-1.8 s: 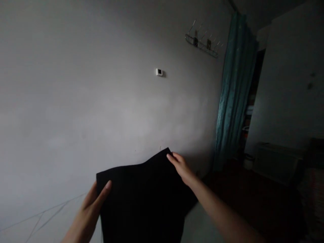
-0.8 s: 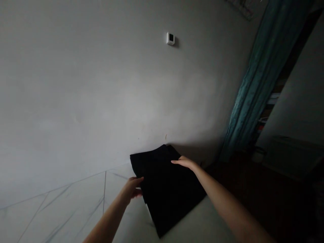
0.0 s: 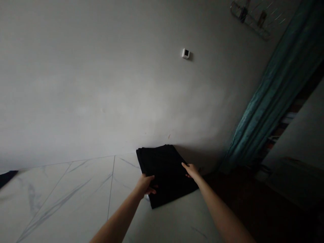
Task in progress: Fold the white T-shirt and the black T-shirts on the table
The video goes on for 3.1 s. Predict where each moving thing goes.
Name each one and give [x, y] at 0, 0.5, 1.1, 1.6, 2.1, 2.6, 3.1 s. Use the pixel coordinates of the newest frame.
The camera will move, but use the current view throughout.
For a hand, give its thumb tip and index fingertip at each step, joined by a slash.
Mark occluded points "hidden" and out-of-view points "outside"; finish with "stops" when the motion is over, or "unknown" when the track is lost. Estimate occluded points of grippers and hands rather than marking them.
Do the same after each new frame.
dark navy-black T-shirt: [6, 178] [6, 178] [6, 178] hidden hidden hidden outside
left hand: [156, 173]/[151, 175] [149, 170]/[144, 164] [132, 194]/[131, 185] outside outside outside outside
right hand: [182, 163]/[182, 169] [181, 166]/[182, 165] [158, 168]/[160, 158] unknown

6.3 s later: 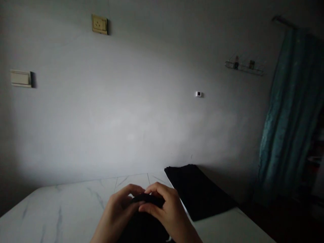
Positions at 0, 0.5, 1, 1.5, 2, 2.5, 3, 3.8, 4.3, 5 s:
dark navy-black T-shirt: [144, 226] [148, 211] [157, 213] [152, 217] [151, 219] [145, 235] [147, 225] [147, 224] [154, 225] [154, 224]
left hand: [144, 200]/[144, 197] [135, 187]/[135, 191] [150, 200]/[146, 202] [148, 195]/[145, 196] [146, 194]/[144, 194] [128, 181]/[124, 185] [144, 200]/[143, 199] [140, 199]/[137, 199] [145, 194]/[146, 194] [152, 202]/[150, 191]
right hand: [137, 208]/[142, 198] [150, 201]/[153, 194] [156, 194]/[156, 193] [150, 196]/[151, 194] [147, 194]/[149, 193] [146, 206]/[143, 198] [155, 190]/[146, 191] [148, 197]/[150, 199] [145, 199]/[147, 200] [155, 182]/[153, 183]

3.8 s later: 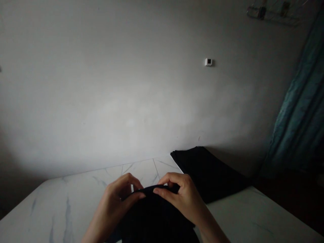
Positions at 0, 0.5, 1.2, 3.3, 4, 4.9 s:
dark navy-black T-shirt: [154, 223] [163, 223] [163, 222] [138, 230] outside [138, 163]
left hand: [144, 193]/[140, 192] [149, 186]/[150, 186] [158, 195]/[156, 181] [76, 202]/[75, 208] [69, 213]/[74, 210] [94, 118]/[90, 120]
right hand: [153, 190]/[157, 191] [149, 192]/[153, 193] [160, 172]/[158, 173] [194, 158]/[192, 161] [190, 166]/[187, 166] [169, 107]/[168, 109]

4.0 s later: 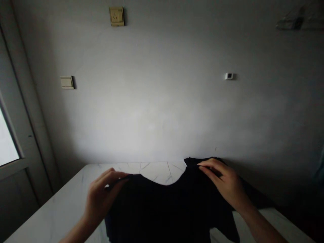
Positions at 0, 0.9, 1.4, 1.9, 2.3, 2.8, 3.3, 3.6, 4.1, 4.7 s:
dark navy-black T-shirt: [162, 216] [160, 158] [155, 173] [147, 177] [155, 195] [154, 192] [155, 193] [155, 204] [156, 215] [152, 220]
left hand: [125, 177]/[126, 177] [132, 123]/[127, 124] [127, 144]/[123, 145] unknown
right hand: [200, 166]/[198, 166] [187, 118]/[185, 120] [186, 136]/[187, 137] [178, 135]/[179, 137] [177, 168]/[176, 169] [172, 162]/[170, 162] [169, 164]/[167, 163] [156, 177]/[159, 170] [175, 185]/[175, 178] [193, 222]/[196, 224]

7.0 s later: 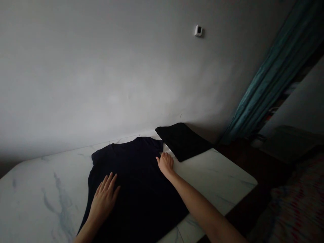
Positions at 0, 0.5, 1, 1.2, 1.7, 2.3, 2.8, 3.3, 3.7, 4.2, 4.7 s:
dark navy-black T-shirt: [133, 188] [133, 185] [135, 182] [135, 182] [135, 182] [135, 182] [135, 182] [137, 176] [134, 178] [134, 177] [133, 175]
left hand: [118, 187]/[116, 175] [117, 189]/[116, 176] [116, 191]/[117, 177] [116, 190]/[116, 177] [118, 190]/[117, 176] [113, 193]/[114, 181] [85, 165]/[88, 160] [108, 156]/[102, 151] [82, 162]/[81, 162] [94, 157]/[97, 153] [108, 154]/[113, 150]
right hand: [158, 156]/[162, 156] [159, 157]/[159, 155] [157, 181]/[159, 168] [156, 184]/[160, 168] [127, 159]/[131, 149] [101, 166]/[103, 157] [100, 165]/[103, 157] [101, 166]/[105, 160] [100, 166]/[104, 156] [100, 166]/[104, 156] [101, 165]/[104, 152]

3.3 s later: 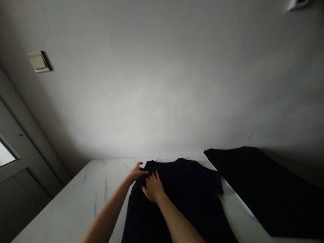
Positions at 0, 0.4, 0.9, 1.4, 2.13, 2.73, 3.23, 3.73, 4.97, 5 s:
dark navy-black T-shirt: [177, 209] [173, 211] [173, 210] [172, 206] [172, 199] [171, 199] [164, 196] [165, 194] [176, 233] [176, 233]
left hand: [147, 172]/[143, 164] [126, 172]/[125, 172] [135, 170]/[139, 166] [148, 169]/[153, 166] [153, 157]/[151, 157] [156, 157]/[155, 156] [193, 169]/[191, 161] [194, 170]/[192, 161] [143, 231]/[142, 207] [138, 237]/[138, 211]
right hand: [141, 185]/[144, 176] [140, 184]/[144, 171] [139, 184]/[144, 172] [141, 183]/[144, 167] [182, 158]/[182, 155] [182, 157]/[184, 156] [202, 166]/[205, 164] [212, 163]/[211, 161] [205, 227]/[205, 202] [208, 229]/[207, 204]

